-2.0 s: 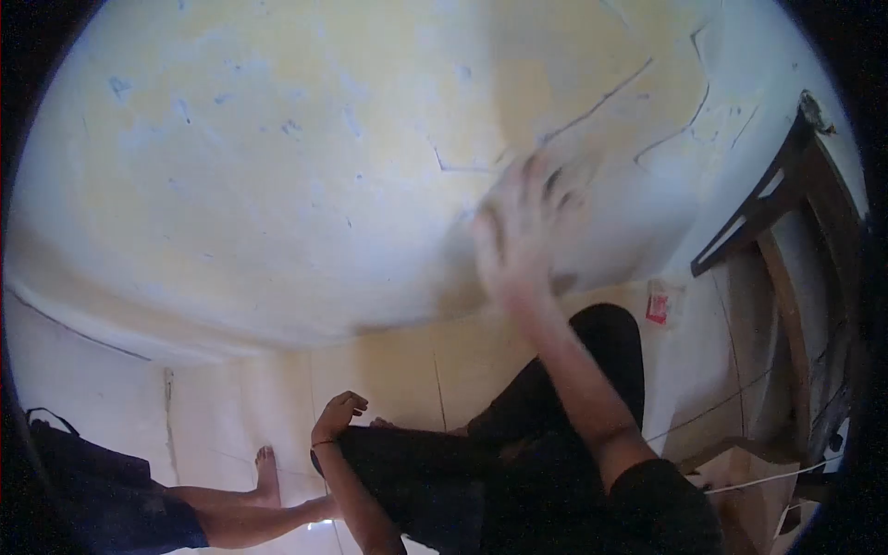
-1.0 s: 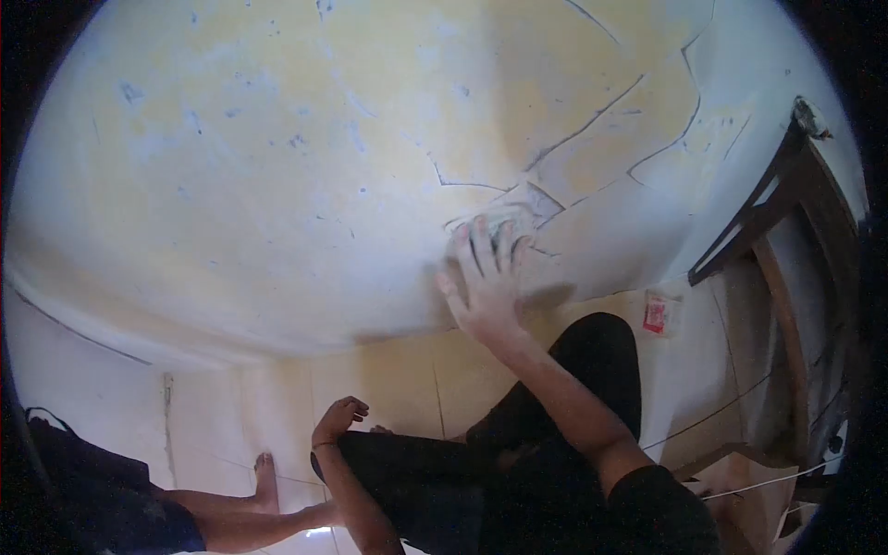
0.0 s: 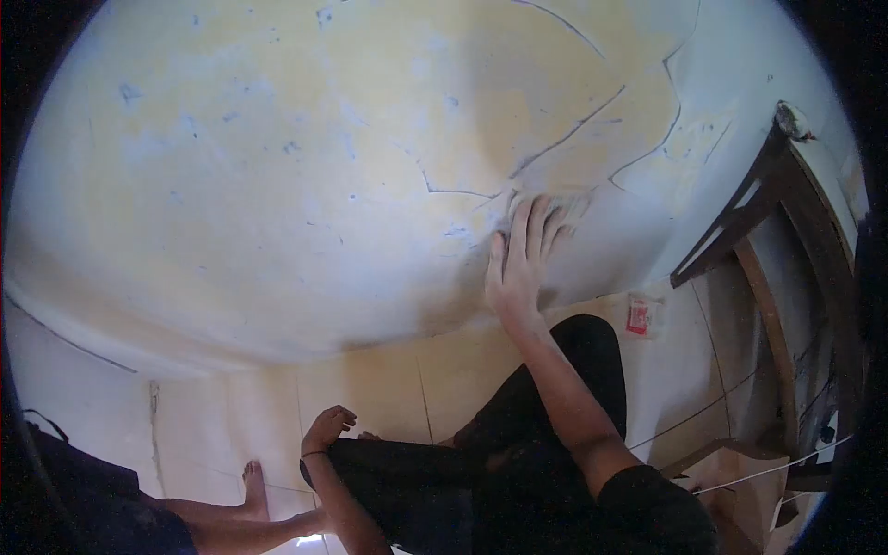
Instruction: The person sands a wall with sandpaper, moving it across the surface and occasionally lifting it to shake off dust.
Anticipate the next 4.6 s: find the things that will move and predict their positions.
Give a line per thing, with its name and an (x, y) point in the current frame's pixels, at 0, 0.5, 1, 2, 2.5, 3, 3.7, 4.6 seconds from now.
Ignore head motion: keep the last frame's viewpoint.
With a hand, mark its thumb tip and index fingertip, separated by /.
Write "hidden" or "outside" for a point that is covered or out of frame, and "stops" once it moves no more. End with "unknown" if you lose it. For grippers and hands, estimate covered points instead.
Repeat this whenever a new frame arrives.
reddish-brown sandpaper sheet: (544, 218) (598, 199) (625, 193) (636, 208) (690, 229) (609, 124) (607, 132) (494, 211)
right hand: (502, 235)/(530, 198) (625, 223)/(627, 194) (662, 223)/(657, 193) (704, 226)/(658, 177) (762, 257)/(715, 166) (563, 141)/(616, 102) (583, 127)/(636, 94) (463, 232)/(489, 183)

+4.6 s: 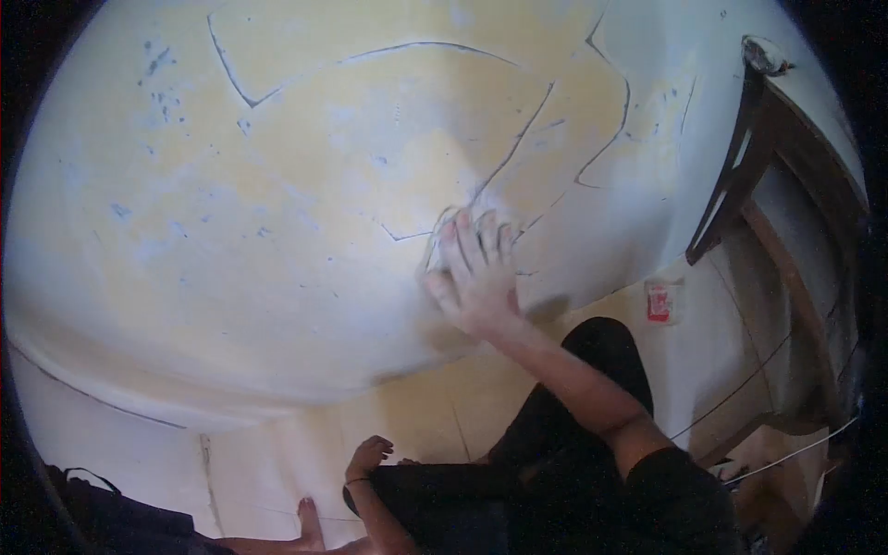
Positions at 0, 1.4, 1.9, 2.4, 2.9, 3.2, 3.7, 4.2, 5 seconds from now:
reddish-brown sandpaper sheet: (465, 241) (470, 240) (476, 218) (523, 170) (474, 259) (476, 250) (475, 228) (518, 164) (488, 209)
right hand: (441, 268)/(454, 217) (434, 272)/(456, 219) (442, 255)/(471, 198) (456, 210)/(505, 151) (446, 278)/(466, 229) (442, 281)/(466, 235) (436, 267)/(471, 210) (459, 192)/(522, 141) (430, 245)/(471, 189)

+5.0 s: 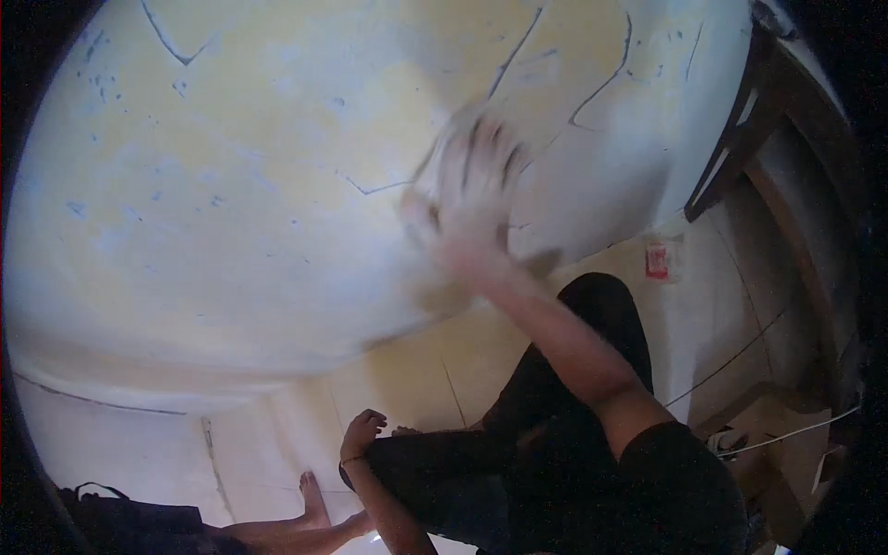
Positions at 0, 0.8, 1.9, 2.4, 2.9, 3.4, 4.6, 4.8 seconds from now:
reddish-brown sandpaper sheet: (470, 153) (454, 214) (458, 191) (478, 127) (443, 217) (477, 122) (449, 234) (467, 143)
right hand: (405, 197)/(449, 131) (417, 253)/(441, 196) (413, 229)/(451, 168) (415, 185)/(462, 122) (406, 247)/(427, 192) (407, 186)/(449, 124) (406, 261)/(422, 207) (404, 208)/(434, 154)

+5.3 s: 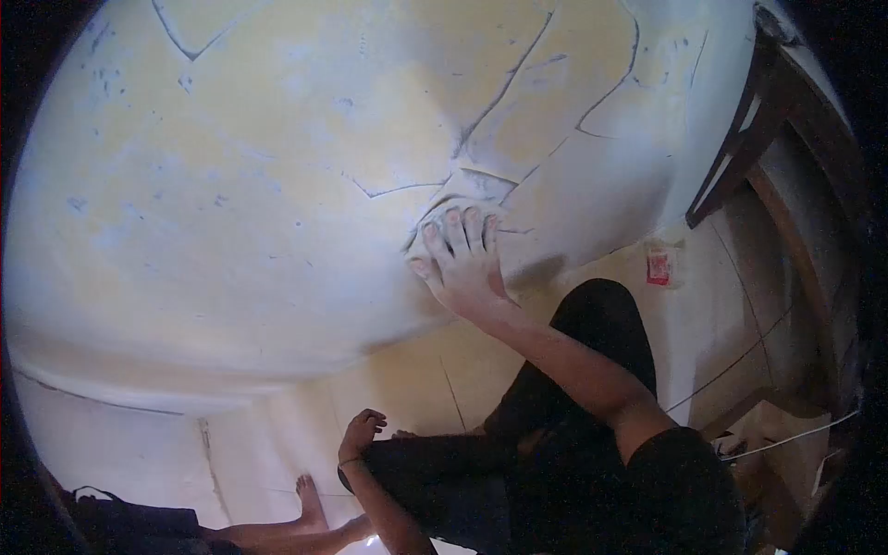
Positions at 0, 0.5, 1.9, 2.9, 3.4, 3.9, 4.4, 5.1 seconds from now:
reddish-brown sandpaper sheet: (452, 232) (469, 164) (467, 178) (471, 228) (468, 190) (459, 243) (463, 172) (469, 205)
right hand: (413, 263)/(430, 211) (408, 221)/(443, 167) (419, 228)/(457, 172) (432, 263)/(458, 213) (415, 235)/(462, 176) (426, 267)/(450, 218) (415, 237)/(450, 179) (431, 254)/(459, 203)

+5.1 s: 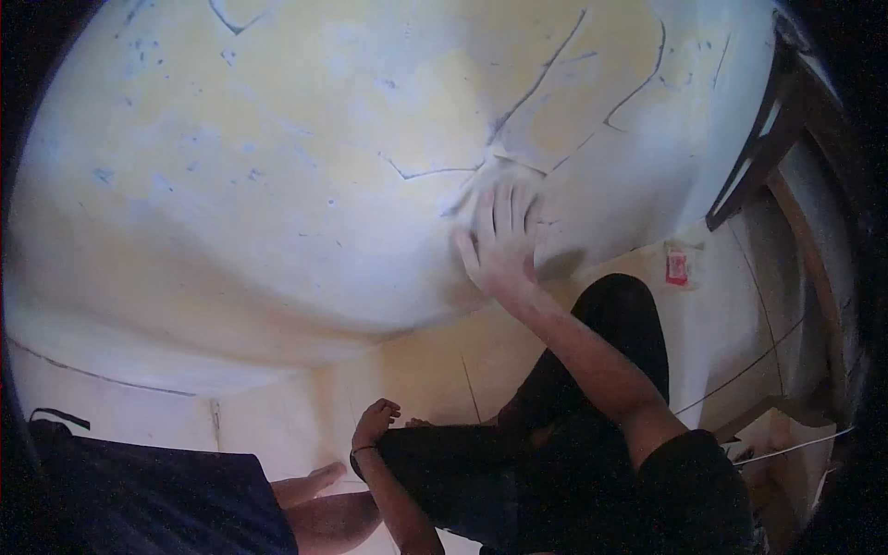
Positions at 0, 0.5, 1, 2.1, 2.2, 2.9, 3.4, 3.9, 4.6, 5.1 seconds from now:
reddish-brown sandpaper sheet: (499, 194) (488, 183) hidden (507, 189) (511, 189) (579, 155) (573, 167) (608, 146) (607, 146) (504, 178)
right hand: (460, 241)/(491, 192) (442, 227)/(479, 173) unknown

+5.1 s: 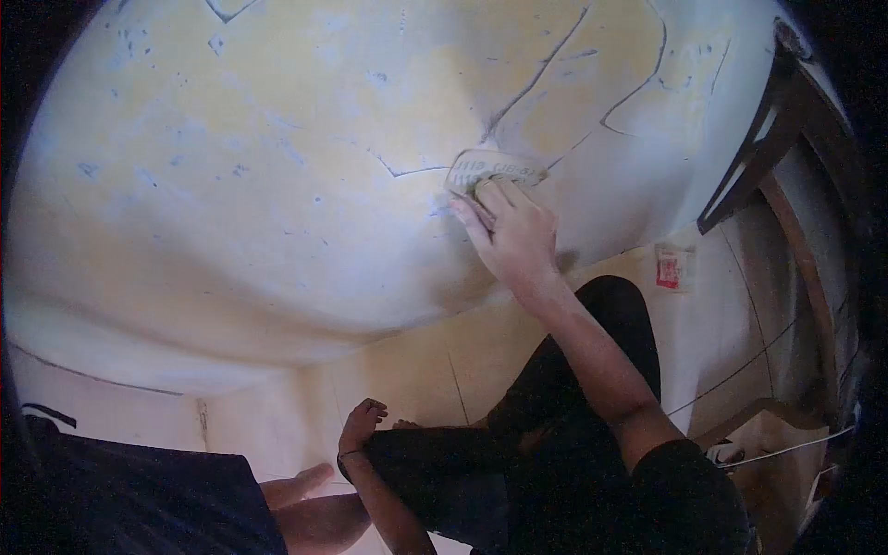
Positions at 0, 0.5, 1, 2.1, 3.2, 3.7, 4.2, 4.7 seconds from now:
reddish-brown sandpaper sheet: (493, 176) (502, 164) (485, 167) (492, 170) (496, 152) (481, 184) (464, 224) (499, 174)
right hand: (456, 205)/(479, 201) (462, 186)/(480, 190) (445, 195)/(464, 194) (455, 194)/(467, 199) (459, 173)/(475, 183) (446, 213)/(456, 217) (434, 243)/(446, 244) (453, 217)/(470, 225)

